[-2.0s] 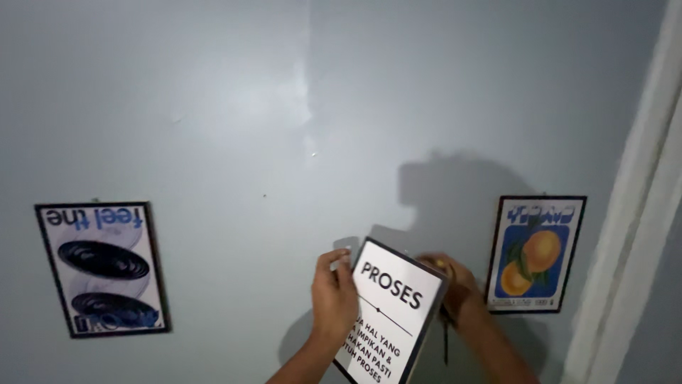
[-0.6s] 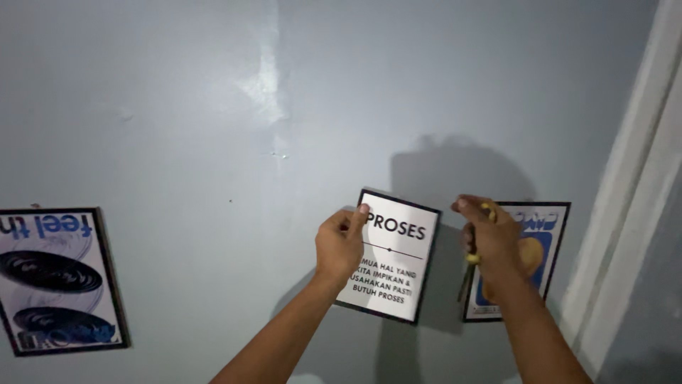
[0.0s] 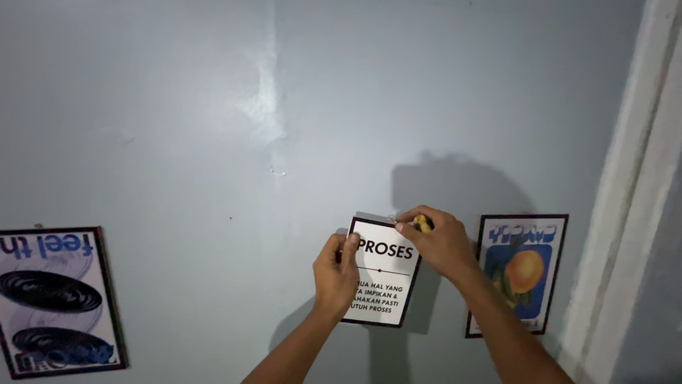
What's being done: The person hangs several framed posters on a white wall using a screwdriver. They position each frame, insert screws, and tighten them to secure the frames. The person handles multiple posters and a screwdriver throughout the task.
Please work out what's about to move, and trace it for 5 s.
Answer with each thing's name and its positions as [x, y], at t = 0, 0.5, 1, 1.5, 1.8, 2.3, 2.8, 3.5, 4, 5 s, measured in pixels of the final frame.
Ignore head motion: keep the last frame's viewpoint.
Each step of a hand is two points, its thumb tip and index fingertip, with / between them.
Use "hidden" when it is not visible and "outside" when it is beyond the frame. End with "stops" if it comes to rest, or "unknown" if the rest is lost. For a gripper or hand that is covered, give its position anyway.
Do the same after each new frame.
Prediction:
yellow and black screwdriver: [423, 224] [412, 227] [417, 229] [411, 231] [410, 231] [413, 230] [415, 229] [416, 230] [415, 229] [431, 250]
left hand: [354, 235]/[361, 250] [355, 246]/[363, 255] [362, 249]/[363, 252] [386, 244]/[374, 225] [384, 243]/[373, 224] [383, 243]/[372, 222] [385, 244]/[375, 222] [389, 241]/[373, 223] [387, 239]/[365, 223] [378, 229]/[373, 225]
right hand: [399, 227]/[401, 220] [392, 231]/[394, 226] [394, 236]/[396, 232] [394, 232]/[396, 227] [394, 229]/[397, 224] [395, 228]/[396, 225] [396, 227]/[394, 227] [395, 227]/[393, 228] [393, 228]/[396, 228] [420, 211]/[422, 207]

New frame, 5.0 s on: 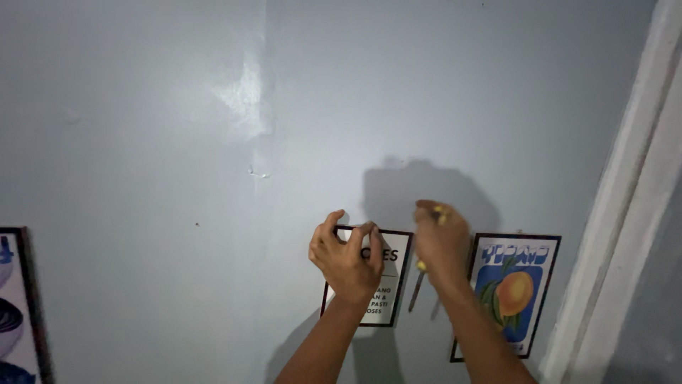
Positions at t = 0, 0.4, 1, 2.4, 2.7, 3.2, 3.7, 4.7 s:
framed PROSES poster: [367, 277] [365, 276] [363, 275] [359, 278] [358, 279] [352, 282] [358, 282] [358, 287]
yellow and black screwdriver: [426, 254] [446, 230] [427, 238] [399, 257] [398, 258] [394, 257] [397, 257] [401, 259]
left hand: [373, 229]/[369, 225] [372, 227]/[369, 224] [368, 229]/[367, 223] [368, 235]/[365, 225] [366, 238]/[365, 227] [358, 240]/[358, 227] stops
right hand: [418, 213]/[419, 210] [471, 202]/[459, 222] [445, 222]/[448, 233] [391, 257]/[407, 253] [385, 264]/[409, 250] [382, 268]/[417, 250] [391, 266]/[429, 252] [388, 267]/[430, 249]

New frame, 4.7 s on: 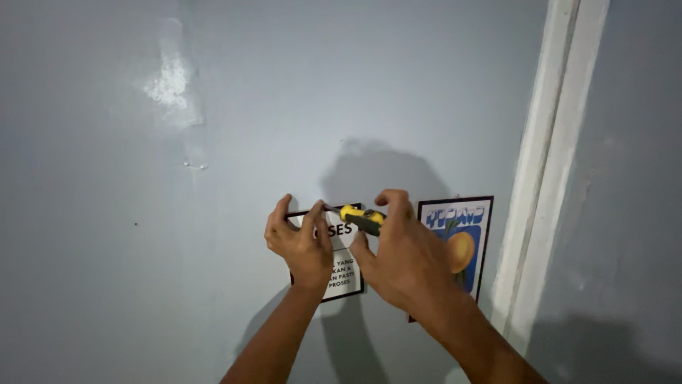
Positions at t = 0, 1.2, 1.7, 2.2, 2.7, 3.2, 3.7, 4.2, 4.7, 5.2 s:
framed PROSES poster: [327, 254] [362, 220] [360, 223] [359, 225] [359, 224] [362, 228] [370, 220] stops
yellow and black screwdriver: [360, 219] [386, 197] [388, 195] [388, 203] [387, 206] [393, 203] stops
left hand: [319, 216]/[319, 204] [359, 191]/[348, 177] [370, 203]/[345, 176] [371, 209]/[346, 180] [373, 212]/[351, 183] [378, 216]/[352, 186] [381, 208]/[359, 179] [388, 212]/[364, 180] [386, 215]/[355, 181] [378, 212]/[355, 180]
right hand: [350, 228]/[384, 206] [386, 215]/[408, 192] [382, 205]/[411, 197] [381, 216]/[413, 214] [383, 215]/[410, 223] [388, 209]/[411, 201] [395, 211]/[415, 201] [394, 210]/[414, 190] [394, 209]/[416, 196] [390, 213]/[412, 192]

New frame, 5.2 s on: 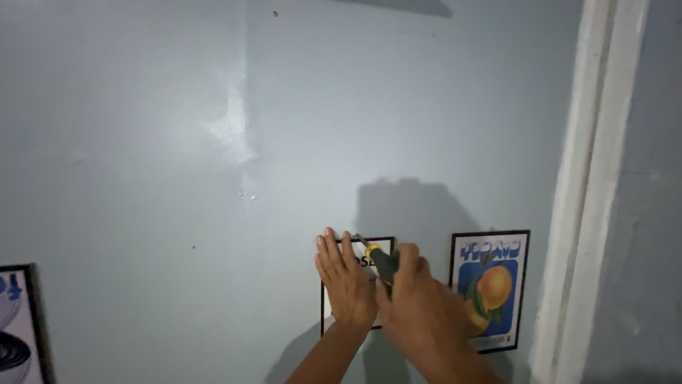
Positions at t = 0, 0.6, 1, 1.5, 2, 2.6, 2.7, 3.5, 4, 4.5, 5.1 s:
framed PROSES poster: [358, 285] [357, 280] [298, 245] stops
yellow and black screwdriver: [379, 260] [408, 252] [421, 286] outside outside outside outside outside outside outside outside
left hand: [371, 270]/[342, 232] [377, 289]/[327, 247] [362, 320]/[319, 282] outside outside outside outside outside outside outside outside
right hand: [374, 278]/[403, 252] [398, 258]/[428, 243] [399, 280]/[420, 269] outside outside outside outside outside outside outside outside

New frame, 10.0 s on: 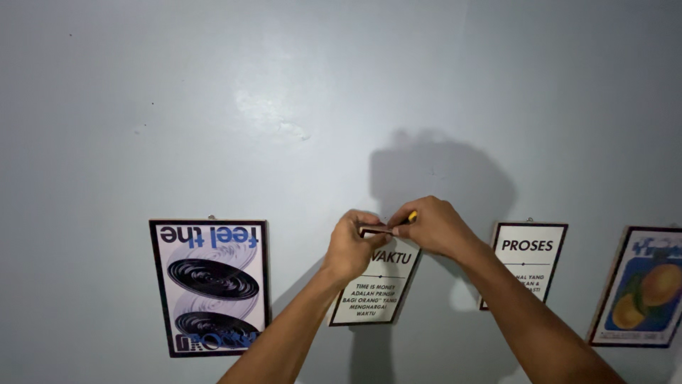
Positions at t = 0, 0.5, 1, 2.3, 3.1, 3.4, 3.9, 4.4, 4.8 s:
yellow and black screwdriver: [412, 217] [416, 215] [435, 229] [456, 249] [443, 249] [443, 249] [432, 238] [431, 230] [427, 230]
framed WAKTU poster: [375, 277] [387, 283] [390, 279] [394, 273] [392, 275] [392, 274] [390, 269] stops
left hand: [386, 234]/[376, 222] [388, 230]/[382, 228] [395, 239]/[388, 231] [392, 229]/[392, 225] [391, 232]/[393, 227] [391, 230]/[393, 225] [389, 223]/[389, 219] [387, 218]/[388, 215] [387, 218]/[384, 211]
right hand: [395, 232]/[394, 224] [395, 233]/[395, 228] [397, 228]/[394, 225] [479, 230]/[480, 236] [443, 256]/[452, 244] [441, 256]/[449, 242] [431, 247]/[439, 230] [426, 236]/[436, 224] [423, 238]/[433, 223]

